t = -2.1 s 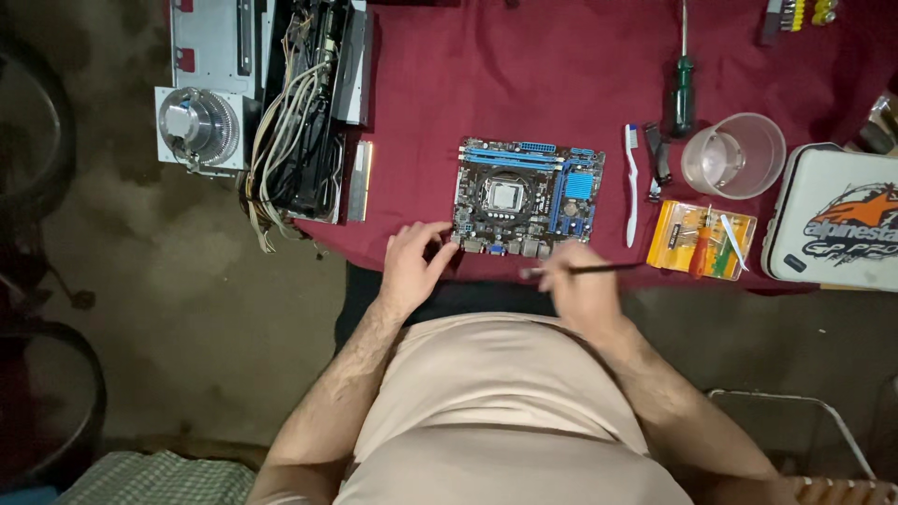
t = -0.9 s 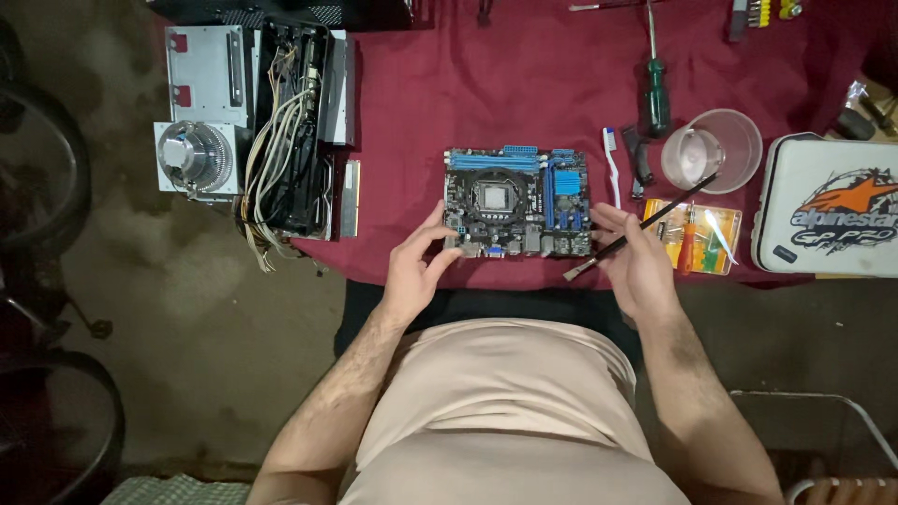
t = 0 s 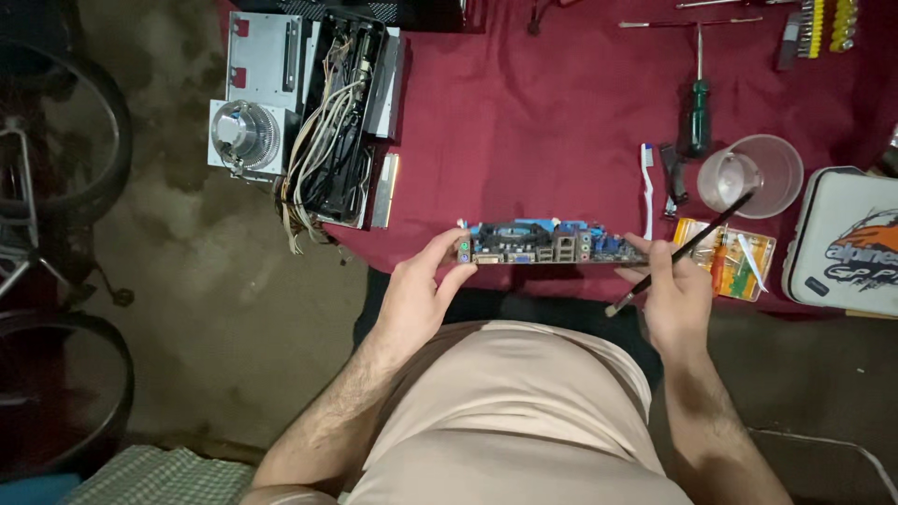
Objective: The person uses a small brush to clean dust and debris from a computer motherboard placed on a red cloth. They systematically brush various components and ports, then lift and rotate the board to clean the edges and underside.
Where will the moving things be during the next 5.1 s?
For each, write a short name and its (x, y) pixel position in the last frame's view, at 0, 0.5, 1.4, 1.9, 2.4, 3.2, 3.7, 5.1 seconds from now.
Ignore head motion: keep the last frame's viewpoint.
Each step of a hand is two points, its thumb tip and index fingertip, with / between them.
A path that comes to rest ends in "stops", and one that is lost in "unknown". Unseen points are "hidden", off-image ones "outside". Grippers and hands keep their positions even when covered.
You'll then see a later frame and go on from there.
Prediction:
long black-handled paintbrush: (681, 252) (676, 244) (706, 261) (636, 301) (638, 275) (574, 267) (562, 265) (577, 276)
left hand: (474, 267)/(471, 230) (471, 268)/(462, 222) (501, 265)/(499, 249) (502, 268)/(488, 244) stops
right hand: (663, 243)/(635, 235) (656, 237)/(626, 227) (712, 233)/(664, 242) (558, 270)/(556, 277) (563, 251)/(567, 268) (497, 249)/(503, 266) (487, 253)/(493, 265) (498, 257)/(513, 265)

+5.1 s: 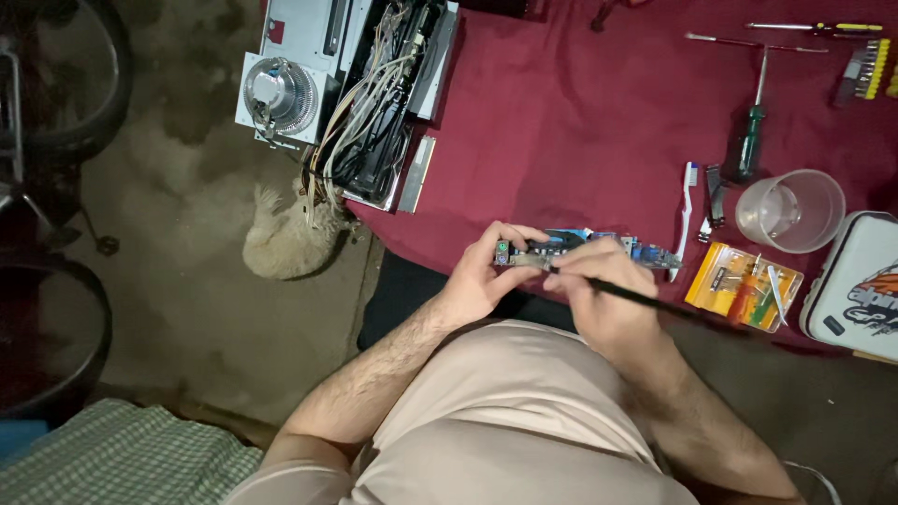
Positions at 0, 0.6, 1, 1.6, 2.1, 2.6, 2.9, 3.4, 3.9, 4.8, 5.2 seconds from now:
long black-handled paintbrush: (638, 297) (632, 323) (653, 320) (701, 320) (708, 320) (695, 326) (695, 324) (749, 318) (710, 318) (709, 331) (781, 327)
right hand: (556, 267)/(567, 276) (559, 287)/(560, 291) (577, 276)/(576, 287) (620, 280)/(611, 287) (634, 277)/(624, 287) (621, 281)/(613, 291) (628, 283)/(618, 290) (664, 271)/(651, 286) (632, 273)/(625, 286) (631, 287)/(626, 295) (705, 288)/(685, 293)

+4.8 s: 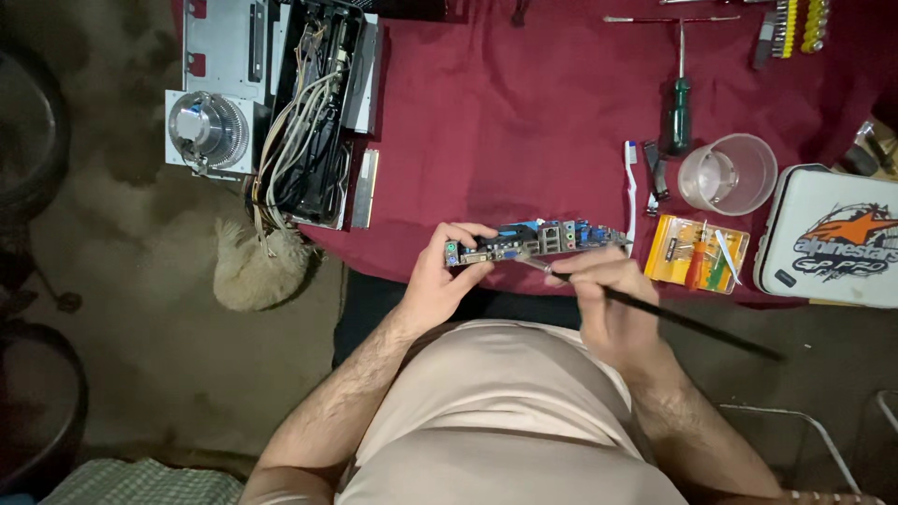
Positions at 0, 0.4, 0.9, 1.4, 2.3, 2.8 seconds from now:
long black-handled paintbrush: (651, 309) (714, 295) (695, 306) (705, 299) (668, 263) (651, 267)
right hand: (573, 276)/(572, 284) (641, 268)/(626, 274) (619, 272)/(611, 279) (625, 262)/(612, 272) (600, 234)/(591, 248) (584, 232)/(580, 248)

